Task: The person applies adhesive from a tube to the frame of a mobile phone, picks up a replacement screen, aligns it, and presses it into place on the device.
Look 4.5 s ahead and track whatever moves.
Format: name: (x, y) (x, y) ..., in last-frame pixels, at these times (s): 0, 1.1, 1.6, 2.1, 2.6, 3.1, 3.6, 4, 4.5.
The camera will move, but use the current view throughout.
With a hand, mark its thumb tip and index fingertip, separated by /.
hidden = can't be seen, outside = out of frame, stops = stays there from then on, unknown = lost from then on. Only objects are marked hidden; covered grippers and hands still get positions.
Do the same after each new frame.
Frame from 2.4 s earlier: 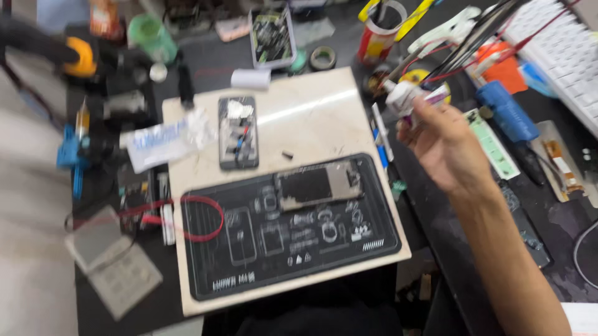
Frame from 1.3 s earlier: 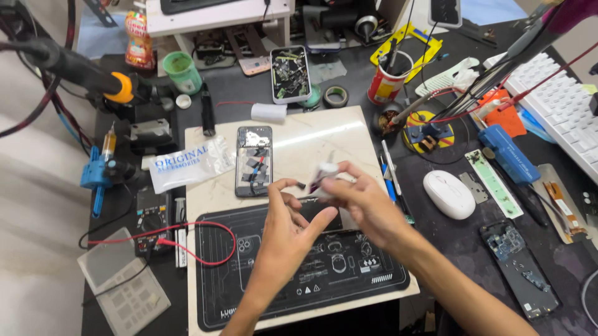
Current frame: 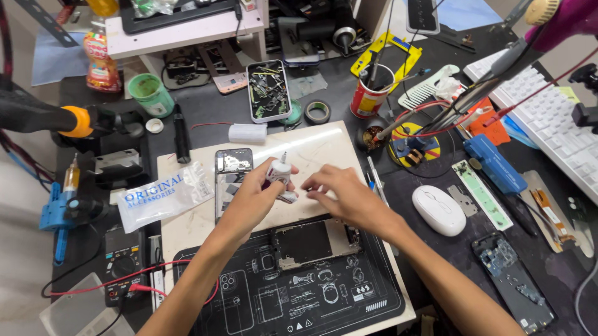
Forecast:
white and purple glue tube: (279, 177) (341, 211) (346, 217) (347, 218) (347, 220) stops
small black glue cap: hidden (382, 189) (383, 199) (384, 201) (383, 200) (380, 204) (388, 200) (387, 203) (390, 211)
left hand: (285, 184)/(296, 173) (338, 228)/(353, 220) (342, 233)/(356, 224) (343, 233)/(359, 225) (342, 236)/(356, 229) (342, 235)/(356, 227) (360, 233)/(360, 226) (366, 233)/(360, 225) (365, 237)/(357, 228)
right hand: (311, 197)/(306, 189) (390, 193)/(389, 183) (387, 203)/(386, 190) (388, 206)/(387, 193) (387, 205)/(387, 192) (385, 209)/(383, 195) (392, 206)/(391, 192) (390, 208)/(389, 194) (394, 217)/(394, 202)

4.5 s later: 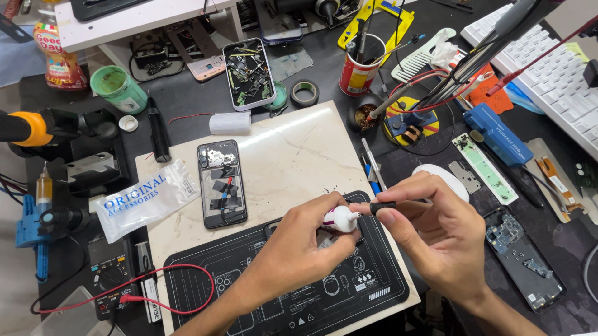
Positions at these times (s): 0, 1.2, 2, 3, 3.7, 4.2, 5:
white and purple glue tube: (340, 219) (341, 221) (342, 221) (327, 213) (322, 215) (323, 191) (325, 184)
left hand: (356, 237)/(347, 227) (357, 239)/(351, 229) (356, 239)/(351, 227) (336, 231)/(325, 219) (329, 231)/(319, 215) (336, 203)/(321, 179) (304, 195)/(314, 156)
right hand: (386, 215)/(386, 198) (385, 215)/(383, 199) (385, 216)/(383, 198) (341, 208)/(352, 209) (334, 218)/(341, 218) (355, 186)/(359, 198) (354, 186)/(359, 189)

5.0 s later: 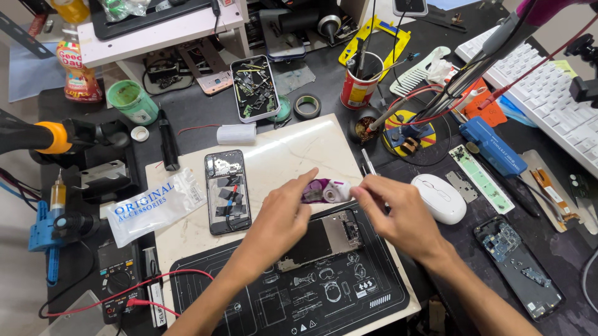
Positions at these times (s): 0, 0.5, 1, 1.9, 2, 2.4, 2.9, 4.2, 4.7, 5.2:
white and purple glue tube: (327, 191) (359, 211) (335, 194) (332, 201) (338, 204) (334, 206) (315, 185) (320, 177) (330, 192) (316, 181)
small black glue cap: hidden hidden (346, 153) (339, 167) (346, 170) (344, 171) (310, 151) (310, 147) (329, 178) (309, 153)
left hand: (307, 201)/(317, 164) (342, 226)/(355, 225) (324, 196)/(333, 209) (330, 198)/(338, 199) (333, 200)/(339, 205) (330, 200)/(336, 201) (315, 184)/(324, 196) (320, 191)/(323, 168) (327, 201)/(333, 200) (314, 192)/(325, 177)
right hand: (354, 193)/(360, 196) (376, 169)/(376, 189) (339, 213)/(342, 193) (336, 211)/(344, 217) (340, 211)/(341, 214) (337, 211)/(345, 216) (344, 202)/(342, 186) (341, 196)/(336, 183) (339, 207)/(338, 198) (330, 215)/(332, 197)

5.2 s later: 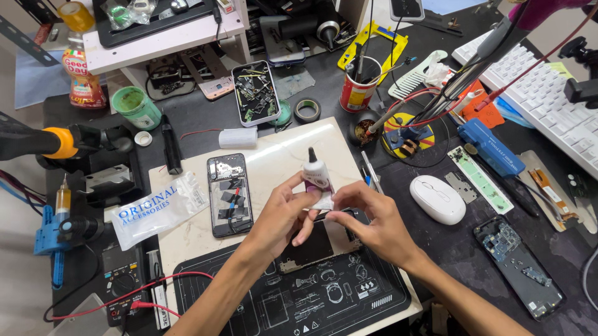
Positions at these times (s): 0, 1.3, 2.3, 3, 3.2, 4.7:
white and purple glue tube: (319, 183) (332, 193) (376, 164) (346, 138) (344, 137) (353, 134)
small black glue cap: (312, 155) (339, 178) hidden (346, 137) hidden (355, 125)
left hand: (316, 193)/(327, 179) (321, 203)/(325, 205) (312, 185)/(317, 168) (302, 183)/(310, 167) (304, 184)/(311, 168) (306, 190)/(313, 177)
right hand: (332, 217)/(334, 199) (339, 211)/(341, 176) (370, 173)/(391, 155) (339, 147)/(347, 129) (339, 147)/(347, 133) (353, 264)/(325, 206)

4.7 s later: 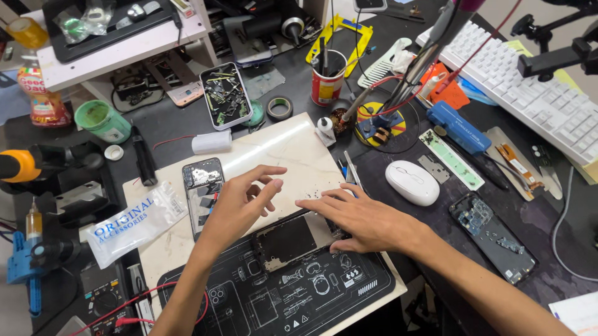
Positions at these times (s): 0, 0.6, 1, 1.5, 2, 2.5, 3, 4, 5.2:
black and silver phone frame: (297, 239) (298, 238) (308, 227) (334, 179) (346, 169) (365, 166) (367, 178) (365, 186) (316, 182)
replacement screen with orange flex cable: (512, 164) (512, 164) (512, 164) (512, 164) (512, 164) (512, 164) (512, 164) (509, 149) (475, 180)
left hand: (280, 185)/(286, 172) (278, 184)/(286, 171) (265, 172)/(274, 163) (322, 205)/(330, 174) (342, 187)/(351, 162) (352, 170)/(372, 156) (356, 181)/(385, 161) (357, 196)/(380, 173) (304, 191)/(331, 166)
right hand: (334, 251)/(301, 199) (337, 255)/(304, 203) (342, 255)/(327, 201) (356, 225)/(350, 182) (363, 216)/(365, 174) (441, 171)/(436, 151) (519, 145)/(518, 151) (513, 158)/(534, 147) (488, 178)/(487, 190)

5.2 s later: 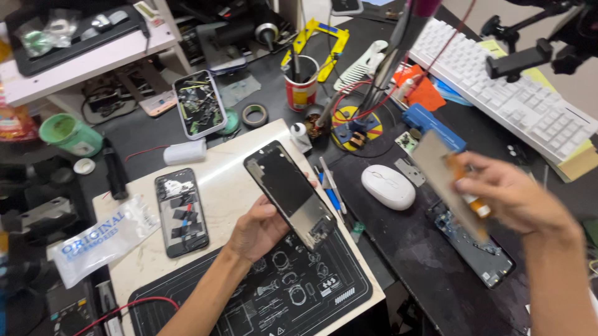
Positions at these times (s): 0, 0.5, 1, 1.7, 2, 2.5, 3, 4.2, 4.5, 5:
black and silver phone frame: (291, 195) (235, 207) (238, 213) (242, 216) (243, 216) (242, 217) (239, 216) (246, 228) (246, 229) (261, 224)
replacement screen with orange flex cable: (451, 187) (328, 177) (325, 180) (321, 174) (325, 174) (327, 180) (315, 178) (323, 194) (323, 194) (327, 190)
left hand: (274, 208)/(305, 179) (214, 223)/(249, 189) (217, 228)/(254, 194) (222, 232)/(258, 197) (224, 232)/(258, 198) (221, 235)/(257, 198) (218, 232)/(255, 198) (223, 244)/(264, 207) (222, 240)/(266, 208) (239, 229)/(276, 217)
right hand: (463, 185)/(464, 197) (346, 192)/(333, 158) (331, 192)/(325, 159) (330, 204)/(330, 158) (330, 200)/(331, 157) (334, 187)/(332, 164) (320, 206)/(323, 160) (316, 224)/(321, 159) (320, 217)/(324, 164) (319, 203)/(322, 163)

